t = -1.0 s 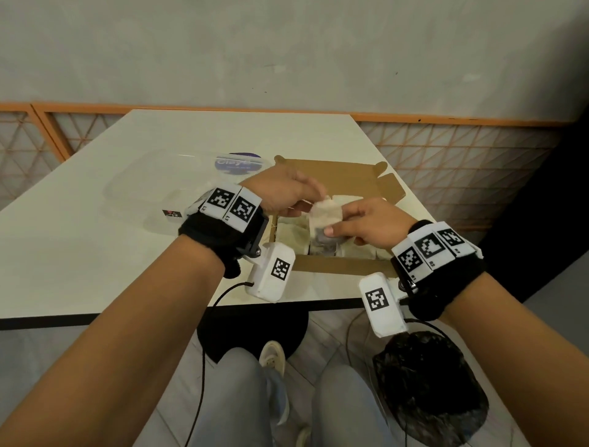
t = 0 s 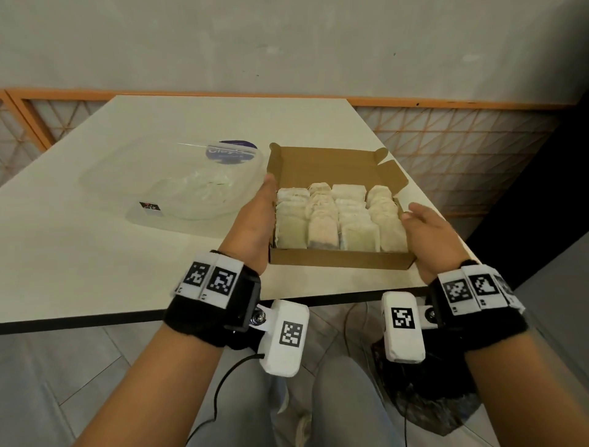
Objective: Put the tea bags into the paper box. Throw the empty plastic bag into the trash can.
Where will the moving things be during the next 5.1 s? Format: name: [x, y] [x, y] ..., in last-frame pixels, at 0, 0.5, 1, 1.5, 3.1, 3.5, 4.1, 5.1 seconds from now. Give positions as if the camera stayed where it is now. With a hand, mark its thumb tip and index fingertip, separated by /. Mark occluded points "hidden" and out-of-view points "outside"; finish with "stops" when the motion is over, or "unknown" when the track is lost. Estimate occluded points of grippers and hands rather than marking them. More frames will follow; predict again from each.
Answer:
brown cardboard box: [338, 212] [337, 212] [337, 211] [333, 209] [338, 214] [323, 210] [317, 191] [298, 190]
empty clear plastic bag: [204, 192] [204, 192] [204, 192] [204, 192] [204, 192] [204, 192] [204, 192] [182, 169]
left hand: [274, 168]/[297, 195] [277, 156]/[299, 167] [269, 161]/[296, 197] [332, 163]/[342, 199] [311, 177]/[294, 184] [268, 159]/[270, 174] [248, 201]/[250, 188] [179, 173]/[191, 164]
right hand: [403, 214]/[407, 202] [397, 241]/[399, 204] [399, 230]/[398, 206] [396, 229]/[392, 205] [398, 199]/[397, 202] unknown

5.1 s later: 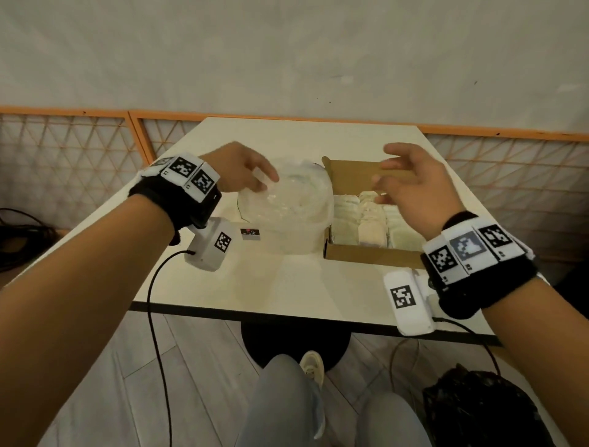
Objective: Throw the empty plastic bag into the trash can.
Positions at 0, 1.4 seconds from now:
empty clear plastic bag: [290, 194] [331, 175]
left hand: [264, 190]/[276, 184] [333, 186]/[339, 166]
right hand: [375, 176]/[383, 149] [321, 202]/[318, 140]

